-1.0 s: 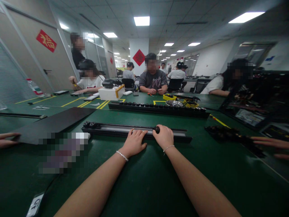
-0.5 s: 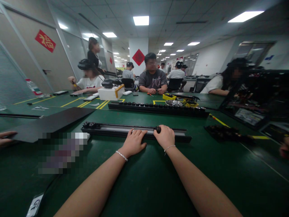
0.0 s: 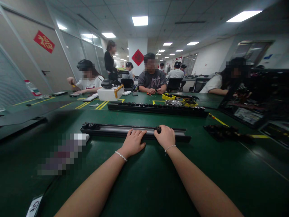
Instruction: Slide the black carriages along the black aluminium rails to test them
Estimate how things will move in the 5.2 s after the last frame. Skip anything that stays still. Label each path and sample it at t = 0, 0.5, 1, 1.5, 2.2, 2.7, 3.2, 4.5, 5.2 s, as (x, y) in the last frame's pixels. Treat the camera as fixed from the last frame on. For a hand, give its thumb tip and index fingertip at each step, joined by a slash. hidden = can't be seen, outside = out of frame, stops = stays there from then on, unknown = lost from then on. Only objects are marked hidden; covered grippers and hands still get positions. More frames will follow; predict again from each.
black wheeled carriage: (158, 129) (159, 129) (161, 129) (162, 129) (163, 129) (164, 129) (165, 129) (167, 129) (169, 129)
right hand: (157, 130)/(158, 130) (158, 130)/(159, 130) (158, 130)/(160, 130) (160, 130)/(161, 130) (162, 130)/(163, 131) (161, 130)/(163, 130) (163, 130)/(164, 129) (166, 130)/(168, 126) (167, 130)/(169, 126)

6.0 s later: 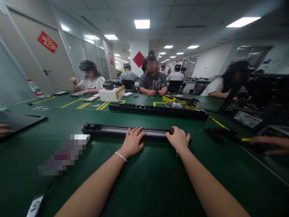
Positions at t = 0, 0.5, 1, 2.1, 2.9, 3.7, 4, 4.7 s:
black wheeled carriage: (172, 131) (173, 131) (174, 132) (177, 132) (179, 132) (181, 132) (182, 132) (185, 132)
right hand: (169, 132)/(171, 129) (171, 133)/(172, 129) (171, 133)/(174, 128) (174, 133)/(177, 129) (176, 133)/(179, 129) (178, 133)/(181, 129) (179, 133)/(182, 128) (182, 133)/(184, 127)

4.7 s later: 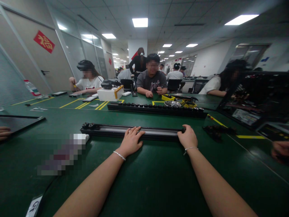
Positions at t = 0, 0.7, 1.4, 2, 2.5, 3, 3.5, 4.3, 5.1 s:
black wheeled carriage: (184, 130) (189, 131) (202, 133) (212, 139) (224, 146) (224, 146) hidden hidden hidden
right hand: (181, 131)/(183, 126) (185, 132)/(188, 127) (197, 134)/(200, 131) (217, 144)/(223, 139) (185, 129)/(184, 124) (172, 132)/(170, 129) (173, 132)/(170, 129) (177, 131)/(174, 131) (176, 131)/(174, 131)

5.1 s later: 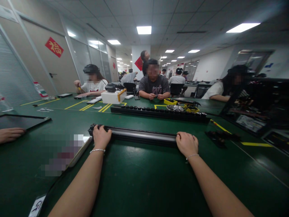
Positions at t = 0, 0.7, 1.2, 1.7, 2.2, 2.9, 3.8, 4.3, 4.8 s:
black wheeled carriage: (102, 127) (102, 127) (103, 127) (104, 127) (105, 127) (107, 127) (109, 128) (111, 129) (112, 129)
left hand: (109, 130)/(103, 127) (109, 130)/(104, 127) (109, 129)/(107, 128) (109, 129)/(108, 128) (110, 129)/(109, 128) (109, 129)/(103, 124) (111, 129)/(105, 124) (113, 129)/(107, 124) (115, 130)/(109, 124)

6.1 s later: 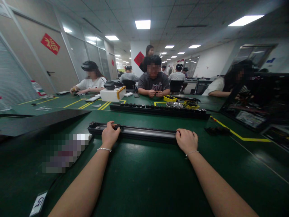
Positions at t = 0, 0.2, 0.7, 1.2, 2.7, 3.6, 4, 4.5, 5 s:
black wheeled carriage: (116, 127) (117, 127) (120, 127) (122, 127) (129, 129) (133, 130) (134, 130) stops
left hand: (118, 128)/(113, 122) (119, 128)/(114, 122) (123, 129)/(118, 122) (125, 129)/(120, 122) (132, 132)/(128, 126) (135, 133)/(132, 128) (136, 134)/(132, 128) unknown

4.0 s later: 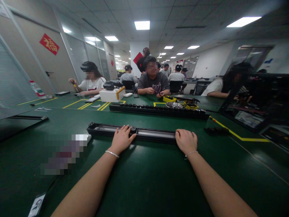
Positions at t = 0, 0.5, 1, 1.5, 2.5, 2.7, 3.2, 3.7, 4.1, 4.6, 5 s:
black wheeled carriage: (133, 130) (134, 130) (135, 130) (136, 131) (139, 131) (139, 131) (144, 131) (146, 131) stops
right hand: (177, 132)/(175, 133) (178, 132)/(175, 133) (177, 132)/(175, 133) (177, 132)/(175, 133) (177, 132)/(175, 132) (178, 132)/(175, 132) (178, 132)/(175, 133) (178, 132)/(175, 133) (177, 133)/(175, 132) (157, 139)/(152, 134) (155, 140)/(151, 135)

